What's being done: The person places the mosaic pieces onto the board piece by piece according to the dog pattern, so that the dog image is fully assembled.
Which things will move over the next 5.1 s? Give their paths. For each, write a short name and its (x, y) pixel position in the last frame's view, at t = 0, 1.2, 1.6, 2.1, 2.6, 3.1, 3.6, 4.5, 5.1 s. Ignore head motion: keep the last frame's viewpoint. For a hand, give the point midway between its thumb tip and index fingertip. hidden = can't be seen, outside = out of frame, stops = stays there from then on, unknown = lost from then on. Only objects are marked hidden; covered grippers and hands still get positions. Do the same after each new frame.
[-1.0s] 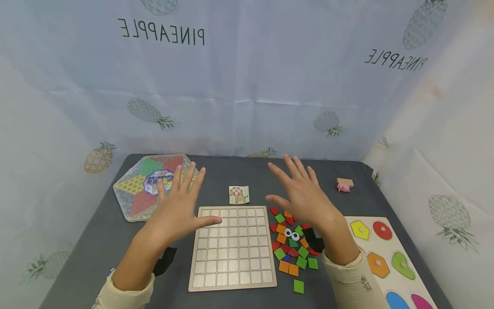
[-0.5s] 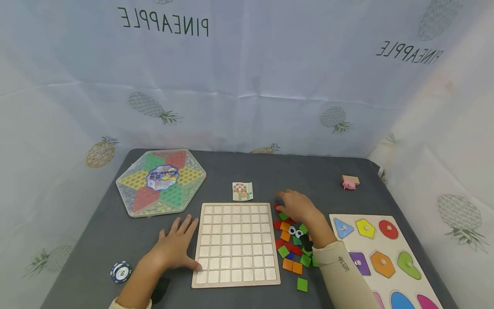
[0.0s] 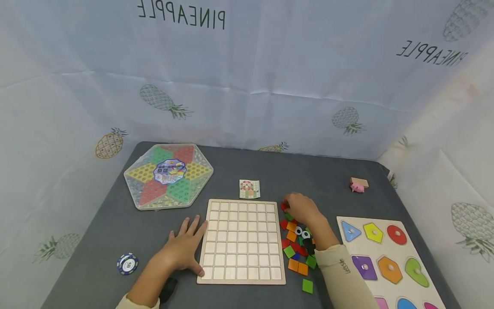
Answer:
red quarter-circle tile: (285, 205) (222, 205) stops
orange square tile: (299, 211) (299, 211) (299, 211) (299, 211) (299, 211) (299, 211) (299, 210) (257, 202) (233, 205)
right hand: (284, 210) (221, 205) (220, 203) (224, 204) (225, 206) (255, 198) (299, 210) (257, 204) (233, 206)

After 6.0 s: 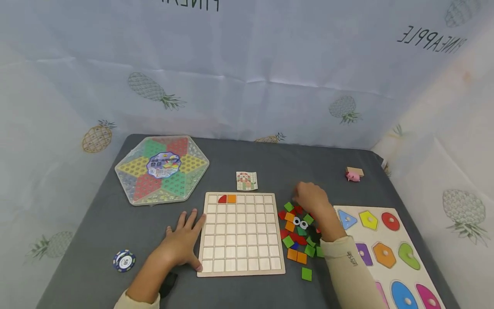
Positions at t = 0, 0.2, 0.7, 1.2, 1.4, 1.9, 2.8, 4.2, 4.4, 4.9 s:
red quarter-circle tile: (305, 203) (305, 203) (302, 203) (283, 191) (268, 191) (241, 197) stops
red quarter-circle tile: (298, 209) (298, 209) (298, 209) (298, 209) (298, 209) (298, 209) (298, 209) (300, 205) (294, 198) (236, 200)
right hand: (292, 198) (305, 207) (305, 206) (279, 196) (264, 197) (241, 202) (239, 202) (297, 209) (291, 201) (235, 202)

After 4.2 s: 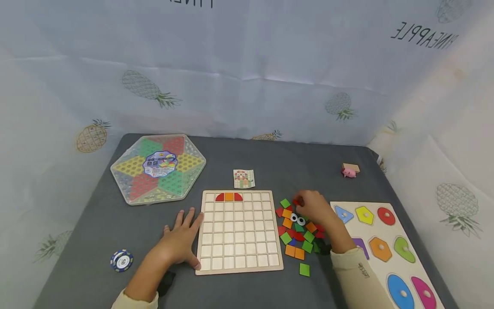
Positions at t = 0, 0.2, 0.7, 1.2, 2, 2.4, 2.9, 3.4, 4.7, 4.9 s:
red quarter-circle tile: (297, 202) (291, 195) (234, 198) (223, 201) (207, 207) stops
green square tile: (285, 203) (285, 203) (285, 203) (285, 203) (285, 203) (285, 203) (285, 203) (284, 202) (208, 216) (208, 215)
right hand: (295, 206) (288, 199) (232, 200) (206, 205) (206, 209) (208, 210) (235, 206) (284, 203) (207, 215) (208, 215)

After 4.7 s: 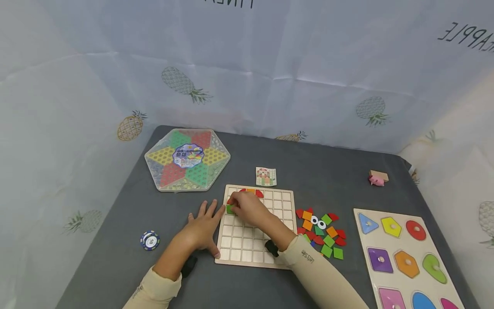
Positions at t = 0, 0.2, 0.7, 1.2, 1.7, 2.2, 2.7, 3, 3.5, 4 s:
red quarter-circle tile: (299, 213) (299, 213) (299, 213) (299, 213) (299, 213) (298, 212) (304, 204) (279, 200) (235, 214) (228, 220)
right hand: (229, 209) (229, 209) (230, 212) (234, 215) (263, 211) (297, 219) (302, 207) (279, 200) (232, 213) (224, 218)

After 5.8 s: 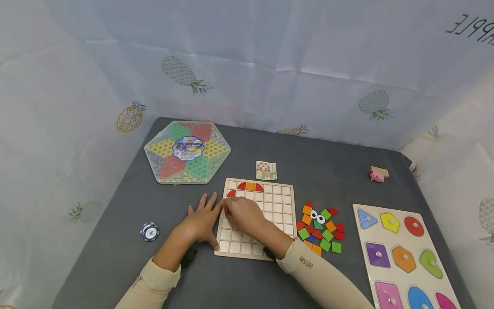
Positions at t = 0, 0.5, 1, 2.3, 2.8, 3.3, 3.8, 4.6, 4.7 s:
white round eye tile: (314, 215) (314, 215) (314, 215) (314, 215) (314, 214) (313, 213) (307, 203) (241, 196) (241, 195)
right hand: (226, 213) (223, 215) (227, 211) (262, 206) (308, 212) (311, 215) (306, 206) (241, 194) (241, 194)

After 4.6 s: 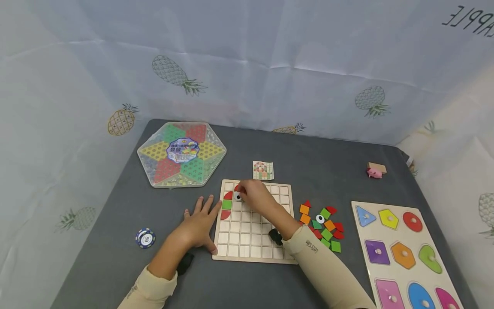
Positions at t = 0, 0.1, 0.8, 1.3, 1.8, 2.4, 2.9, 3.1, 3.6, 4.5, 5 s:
white round eye tile: (320, 219) (320, 219) (320, 219) (320, 219) (320, 219) (283, 201) (257, 198) stops
small red mosaic tile: (307, 203) (307, 203) (307, 203) (307, 203) (307, 203) (307, 203) (307, 203) (307, 203) (307, 203) (307, 202) (282, 193)
right hand: (237, 195) (237, 194) (244, 193) (308, 213) (319, 223) (283, 201) (258, 197) (258, 197) (285, 195) (308, 206) (281, 196)

